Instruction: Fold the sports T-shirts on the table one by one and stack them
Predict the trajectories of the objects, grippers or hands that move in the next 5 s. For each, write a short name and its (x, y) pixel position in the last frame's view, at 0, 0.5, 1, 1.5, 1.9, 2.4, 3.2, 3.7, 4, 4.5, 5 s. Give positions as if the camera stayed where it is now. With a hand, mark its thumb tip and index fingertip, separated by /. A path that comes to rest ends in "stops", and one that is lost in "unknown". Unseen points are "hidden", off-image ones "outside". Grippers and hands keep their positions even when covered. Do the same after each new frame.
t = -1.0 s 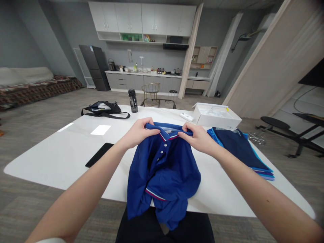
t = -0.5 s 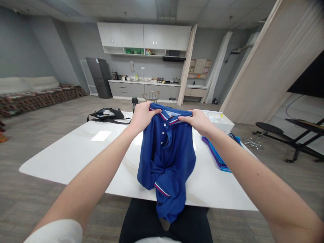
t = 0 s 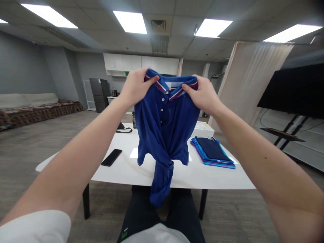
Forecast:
blue polo shirt with striped trim: (165, 135) (161, 165) (161, 142) (161, 155) (161, 159) (161, 162) (161, 161) (161, 158) (161, 155) (161, 150) (162, 155)
left hand: (158, 78)/(154, 81) (162, 54)/(155, 56) (162, 113)/(159, 112) (157, 131)/(155, 132) (145, 139)/(143, 141) (132, 138)/(129, 140) (143, 140)/(143, 139) (145, 137)/(143, 136) (143, 135)/(142, 136) (146, 130)/(146, 130) (153, 146)/(152, 143)
right hand: (181, 85)/(183, 87) (182, 61)/(186, 62) (169, 114)/(171, 114) (164, 131)/(166, 131) (176, 142)/(180, 144) (187, 143)/(188, 142) (172, 141)/(174, 139) (173, 137)/(175, 136) (175, 135)/(176, 136) (173, 131)/(174, 130) (169, 144)/(172, 142)

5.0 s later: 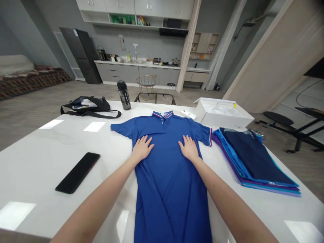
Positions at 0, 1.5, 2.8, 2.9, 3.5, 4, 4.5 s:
blue polo shirt with striped trim: (168, 159) (166, 167) stops
left hand: (153, 145)/(152, 138) (132, 242)/(123, 240) outside/(169, 241) outside outside/(129, 236) outside outside
right hand: (179, 141)/(183, 136) (208, 216)/(208, 196) outside outside outside outside outside

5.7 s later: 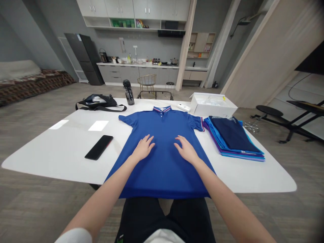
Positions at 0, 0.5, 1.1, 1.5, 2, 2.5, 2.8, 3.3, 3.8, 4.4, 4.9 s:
left hand: (153, 143)/(153, 137) (137, 129)/(133, 125) (128, 112)/(125, 113) (124, 112)/(124, 113) (121, 113)/(121, 112) unknown
right hand: (176, 143)/(175, 139) (186, 133)/(190, 129) (177, 118)/(180, 116) (177, 117)/(180, 115) (177, 117)/(180, 116) (158, 119)/(160, 117) (166, 116)/(169, 114) (166, 113)/(168, 110) (166, 111)/(168, 109) (168, 109)/(170, 108) (188, 114)/(193, 115)

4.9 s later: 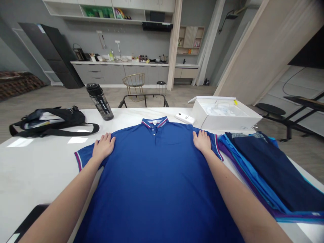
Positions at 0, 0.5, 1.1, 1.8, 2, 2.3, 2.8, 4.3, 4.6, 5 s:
left hand: (115, 137)/(111, 132) (131, 139)/(131, 131) (140, 144)/(138, 134) (142, 168)/(137, 155) (139, 180)/(135, 164) (135, 199)/(130, 178) (134, 211)/(131, 187) (101, 145)/(95, 140) (125, 140)/(124, 133) (136, 132)/(133, 127)
right hand: (194, 131)/(201, 130) (174, 137)/(177, 131) (160, 142)/(164, 134) (172, 162)/(175, 150) (174, 174)/(177, 159) (186, 185)/(190, 168) (190, 184)/(190, 168) (198, 132)/(201, 129) (173, 133)/(174, 129) (160, 130)/(164, 125)

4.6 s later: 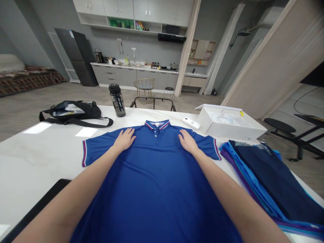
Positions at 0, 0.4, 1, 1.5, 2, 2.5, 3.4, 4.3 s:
left hand: (135, 136)/(134, 130) (145, 130)/(142, 125) (132, 134)/(127, 130) (130, 135)/(126, 131) (150, 147)/(148, 139) (130, 165)/(130, 153) outside/(144, 235) outside
right hand: (179, 135)/(179, 131) (167, 131)/(170, 127) (196, 134)/(197, 134) (210, 134)/(213, 132) (168, 145)/(171, 139) (189, 158)/(192, 150) outside/(193, 238) outside

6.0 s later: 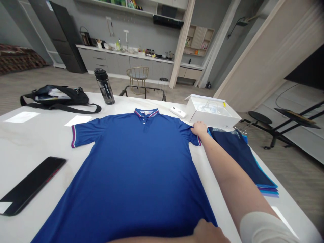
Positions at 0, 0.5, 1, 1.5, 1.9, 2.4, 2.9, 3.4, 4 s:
blue polo shirt with striped trim: (141, 161) (138, 167) (135, 169) (134, 169) (135, 172) (130, 169) (128, 166) (130, 166) (133, 164)
left hand: outside outside/(178, 230) outside outside outside outside outside outside outside
right hand: (192, 127)/(194, 126) (189, 115)/(191, 114) (158, 116)/(161, 109) (153, 132)/(160, 129) (144, 134)/(143, 128) (152, 169)/(151, 162) outside outside outside

